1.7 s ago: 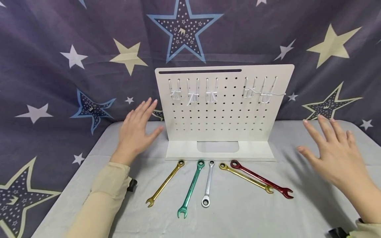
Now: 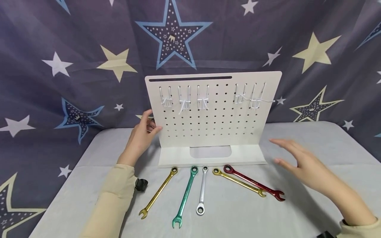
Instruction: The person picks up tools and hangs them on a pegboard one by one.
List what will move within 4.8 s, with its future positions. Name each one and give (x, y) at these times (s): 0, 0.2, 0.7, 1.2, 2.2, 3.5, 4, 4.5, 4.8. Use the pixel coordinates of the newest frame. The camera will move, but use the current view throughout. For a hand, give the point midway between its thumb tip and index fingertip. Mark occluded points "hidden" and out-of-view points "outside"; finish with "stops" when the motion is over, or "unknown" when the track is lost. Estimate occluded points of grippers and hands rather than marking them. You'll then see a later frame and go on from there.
red wrench: (254, 182) (254, 182) (254, 182) (254, 182) (255, 184) (259, 184) (258, 176) (257, 166) (258, 161)
right hand: (267, 149) (260, 157) (247, 170) (246, 182) (248, 184) (252, 186) (251, 176) (252, 166) (253, 162)

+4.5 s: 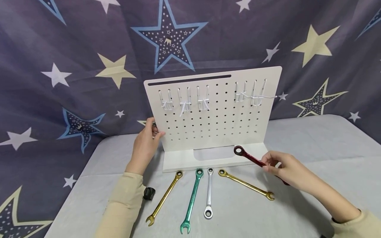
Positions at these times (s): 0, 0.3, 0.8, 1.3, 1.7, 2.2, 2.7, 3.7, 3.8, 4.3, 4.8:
red wrench: (263, 165) (264, 160) (264, 156) (268, 150) (277, 140) (286, 132) (288, 127) (274, 127) (272, 126) (267, 124) (264, 122)
right hand: (257, 166) (258, 161) (260, 157) (263, 153) (271, 144) (280, 136) (281, 130) (267, 129) (265, 128) (260, 125) (258, 123)

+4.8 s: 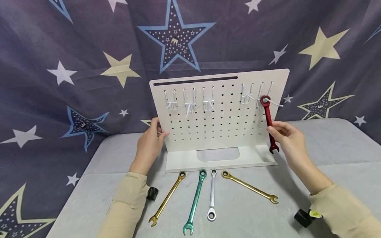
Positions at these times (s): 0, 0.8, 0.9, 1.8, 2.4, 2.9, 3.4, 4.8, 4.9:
red wrench: (270, 124) (264, 120) (263, 120) (258, 119) stops
right hand: (264, 125) (258, 123) (258, 123) (261, 140) (256, 158) (245, 173) (236, 184) stops

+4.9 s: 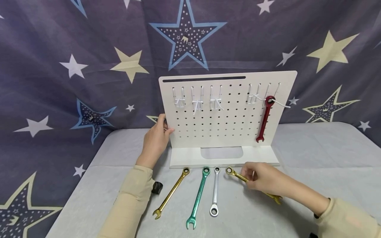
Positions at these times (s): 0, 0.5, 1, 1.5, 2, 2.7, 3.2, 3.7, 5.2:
gold wrench: (253, 184) (253, 170) (255, 152) (262, 133) (263, 126) (258, 123) (252, 122) (249, 118) (250, 115)
right hand: (241, 181) (243, 166) (247, 147) (255, 129) (256, 120) (252, 116) (247, 115) (245, 114) (275, 123)

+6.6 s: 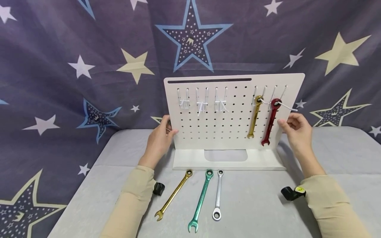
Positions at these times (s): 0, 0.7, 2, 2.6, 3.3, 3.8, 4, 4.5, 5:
gold wrench: (174, 194) (174, 194) (174, 194) (174, 193) (173, 188) (195, 173) (205, 161) (223, 134) (221, 131)
left hand: (172, 124) (171, 123) (188, 176) (179, 182) (182, 180) (200, 161) (207, 149) (223, 124) (221, 120)

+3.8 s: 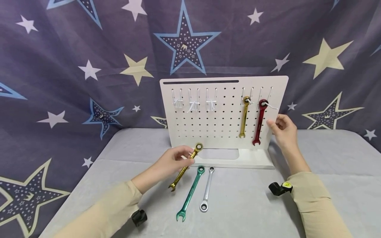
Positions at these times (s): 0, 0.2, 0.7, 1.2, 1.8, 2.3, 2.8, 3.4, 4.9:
gold wrench: (186, 167) (195, 156) (212, 131) (211, 128) (210, 124) (210, 122) (211, 121) stops
left hand: (191, 156) (198, 144) (212, 122) (211, 119) (209, 115) (210, 114) (209, 116) (197, 126) (193, 179)

